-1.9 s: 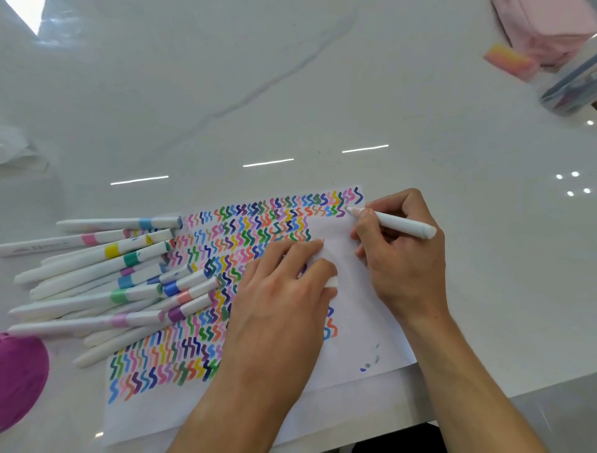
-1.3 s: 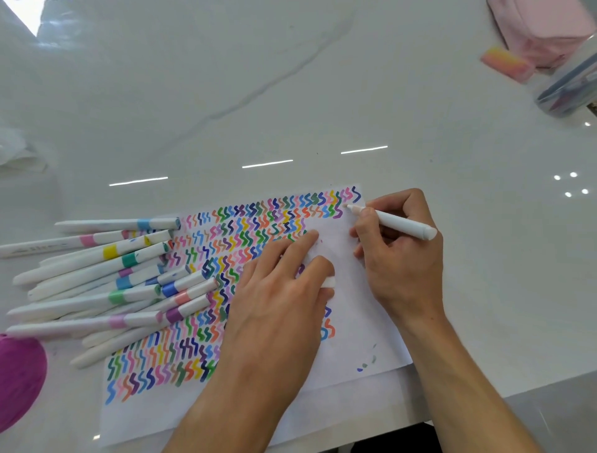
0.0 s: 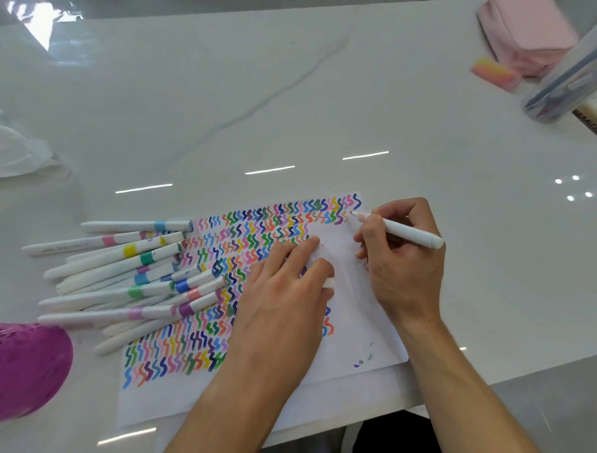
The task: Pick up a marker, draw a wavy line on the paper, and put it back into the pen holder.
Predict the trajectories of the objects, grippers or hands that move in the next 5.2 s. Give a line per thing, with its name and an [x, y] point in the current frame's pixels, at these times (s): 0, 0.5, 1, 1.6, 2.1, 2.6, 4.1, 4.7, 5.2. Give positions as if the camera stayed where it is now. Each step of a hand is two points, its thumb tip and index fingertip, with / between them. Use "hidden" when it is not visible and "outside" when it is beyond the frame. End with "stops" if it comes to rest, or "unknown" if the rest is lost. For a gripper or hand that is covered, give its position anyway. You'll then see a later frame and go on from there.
white marker with peach band: [399, 230] [413, 235] [420, 241] [422, 243] [386, 265] [342, 281] [284, 241] [248, 274] outside
left hand: [324, 293]/[325, 282] [324, 289]/[327, 279] [325, 295]/[328, 281] [332, 290]/[333, 275] [326, 301]/[325, 281] [264, 301]/[280, 288] [246, 266]/[257, 261] [204, 307]/[201, 294] outside
right hand: [371, 209]/[378, 218] [391, 219]/[394, 221] [411, 227]/[408, 216] [409, 230]/[407, 220] [360, 260]/[348, 251] [314, 280]/[308, 285] [256, 244]/[249, 259] [231, 285]/[223, 295] [233, 289]/[225, 295]

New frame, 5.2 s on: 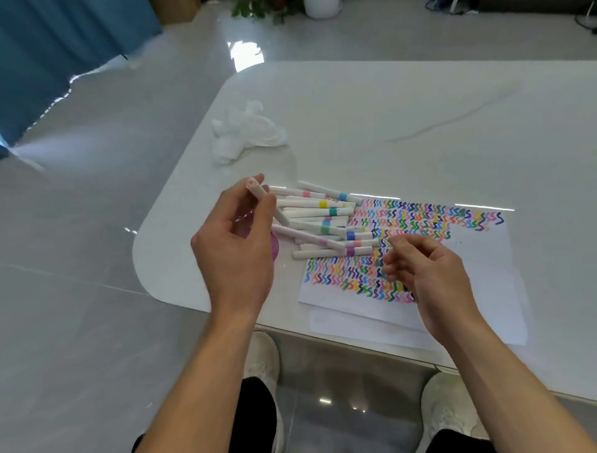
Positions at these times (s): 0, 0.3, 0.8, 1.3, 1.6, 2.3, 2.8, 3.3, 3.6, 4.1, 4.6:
white marker with peach band: [268, 202] [236, 191] [251, 220] [233, 226] stops
white marker with light pink band: [308, 237] [308, 237] [308, 237] [308, 237] [313, 237] [380, 228] [491, 249] [509, 252] [502, 255] [533, 232] [540, 228]
left hand: [269, 193]/[266, 178] [231, 183]/[219, 156] [250, 216]/[257, 207] [322, 221]/[322, 191] [332, 246]/[337, 224] [385, 226]/[385, 221] [474, 235]/[492, 213] [482, 241]/[484, 245] [467, 240]/[470, 249] [446, 231]/[446, 227] [425, 248]/[429, 239]
right hand: [396, 238]/[388, 240] [386, 238]/[379, 238] [389, 239]/[383, 239] [416, 241]/[410, 242] [428, 250]/[427, 253] [420, 260]/[420, 264] [468, 247]/[460, 253] [485, 249]/[483, 254] [484, 247]/[485, 263] [523, 238]/[520, 213] [513, 224]/[516, 223]

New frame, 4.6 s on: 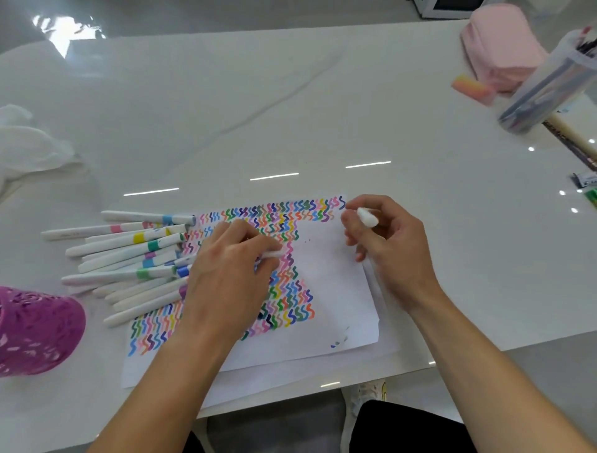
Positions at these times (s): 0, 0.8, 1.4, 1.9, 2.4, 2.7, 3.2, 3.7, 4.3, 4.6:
white marker with light pink band: [364, 216] [372, 222] [372, 222] [375, 224] [377, 225] [356, 228] [333, 203] [296, 211] [281, 223] [282, 228]
left hand: [274, 259]/[276, 247] [273, 260]/[275, 249] [272, 260]/[276, 249] [273, 255]/[276, 246] [274, 254]/[276, 244] [277, 244]/[277, 235] [255, 221]/[267, 221] [253, 227]/[276, 215] [248, 231]/[269, 233] [249, 234]/[269, 247]
right hand: [345, 213]/[348, 211] [351, 210]/[355, 215] [349, 212]/[352, 221] [349, 214]/[355, 224] [351, 210]/[354, 217] [328, 217]/[334, 216] [321, 199]/[310, 203] [289, 207]/[285, 218] [280, 219]/[269, 229] [277, 224]/[267, 234]

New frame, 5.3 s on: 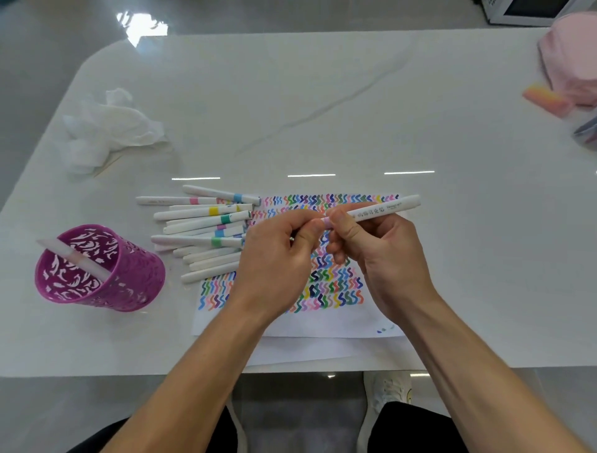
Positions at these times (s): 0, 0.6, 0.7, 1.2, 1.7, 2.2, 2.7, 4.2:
white marker with light pink band: [366, 213] [259, 191] [220, 193] [101, 216] [110, 228] [108, 255] stops
white marker with purple band: [215, 271] [215, 271] [215, 271] [215, 271] [215, 271] [215, 271] [215, 271] [322, 251]
left hand: [320, 216]/[333, 225] [250, 197]/[243, 189] [206, 192]/[199, 185] [61, 206]/[67, 181] [95, 237]/[94, 206] [183, 241]/[170, 195] [207, 234]/[213, 199] [314, 219]/[317, 198]
right hand: [337, 214]/[325, 219] [321, 216]/[325, 203] [322, 219]/[326, 208] [321, 229]/[325, 223] [313, 230]/[318, 221] [315, 230]/[319, 221] [320, 228]/[324, 219] [323, 232]/[313, 225]

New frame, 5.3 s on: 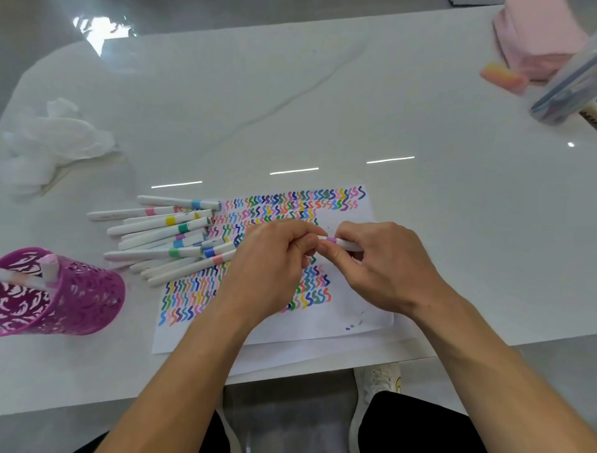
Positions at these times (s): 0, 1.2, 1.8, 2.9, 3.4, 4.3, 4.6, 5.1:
white marker with purple band: [343, 244] [387, 212] [399, 214] [396, 219] [384, 186] [331, 194] [326, 198] [299, 202]
left hand: [309, 232]/[326, 232] [312, 232]/[320, 218] [314, 241]/[316, 233] [312, 244]/[314, 238] [311, 226]/[312, 217] [282, 218]/[290, 202] [281, 219]/[288, 202] [267, 209]/[265, 201]
right hand: [319, 239]/[346, 257] [365, 208]/[372, 196] [374, 204]/[387, 207] [369, 210]/[382, 217] [362, 185]/[356, 181] [323, 192]/[316, 194] [322, 196]/[312, 199] [302, 202]/[289, 216]

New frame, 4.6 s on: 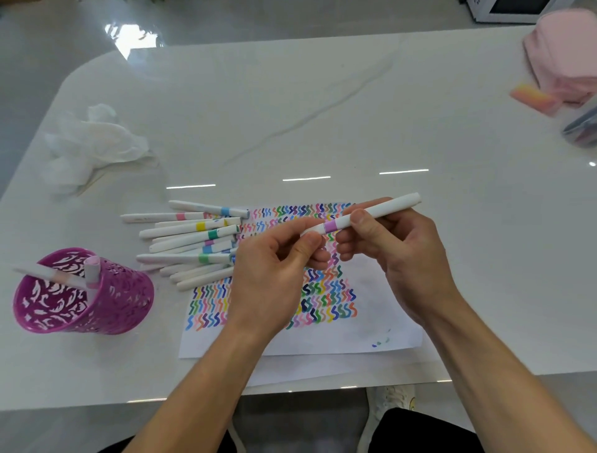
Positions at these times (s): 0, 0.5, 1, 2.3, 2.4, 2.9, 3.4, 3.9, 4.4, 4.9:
white marker with purple band: [362, 215] [334, 217] [153, 235] hidden hidden [89, 263] stops
white marker with coral band: [211, 277] [211, 277] [211, 277] [211, 277] [211, 277] [230, 271] [243, 277] [305, 256] [361, 253] [370, 263]
left hand: [314, 233]/[324, 216] [303, 222]/[302, 215] [131, 216]/[130, 193] [109, 256]/[87, 212] [123, 253]/[109, 210] [241, 269]/[247, 258] [262, 267]/[262, 260] [306, 240]/[309, 238] [342, 241]/[337, 237] [339, 250]/[347, 250]
right hand: [358, 212]/[347, 214] [338, 217]/[321, 230] [361, 233]/[348, 224] [357, 233]/[345, 223] [358, 232]/[345, 223] [358, 231]/[349, 222] [353, 235]/[346, 229] [342, 238]/[335, 236] [349, 247]/[346, 253] [344, 256]/[348, 269]

